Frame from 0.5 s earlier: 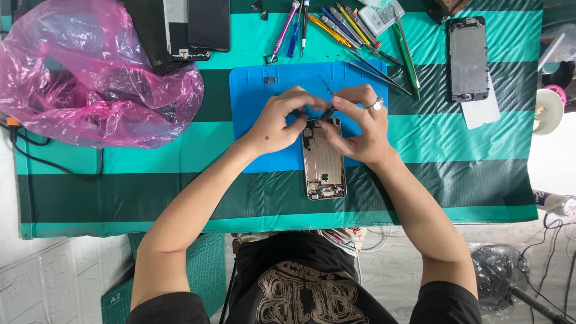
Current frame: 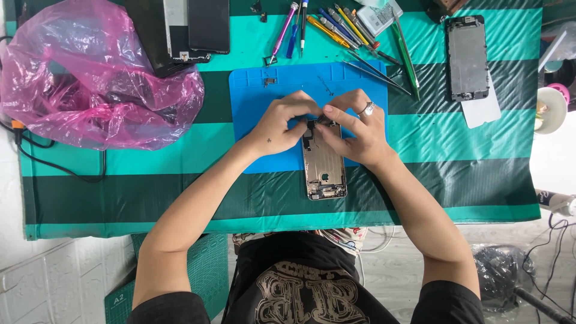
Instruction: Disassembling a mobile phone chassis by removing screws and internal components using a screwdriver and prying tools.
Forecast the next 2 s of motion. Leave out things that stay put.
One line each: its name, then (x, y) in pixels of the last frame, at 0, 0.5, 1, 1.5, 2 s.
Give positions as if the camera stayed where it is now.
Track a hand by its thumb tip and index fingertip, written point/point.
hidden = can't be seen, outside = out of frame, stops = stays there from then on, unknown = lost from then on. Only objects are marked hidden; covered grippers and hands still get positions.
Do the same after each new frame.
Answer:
right hand: (320, 120)/(321, 108) (319, 118)/(326, 104) (318, 117)/(323, 101) (321, 119)/(329, 98) (322, 118)/(326, 98)

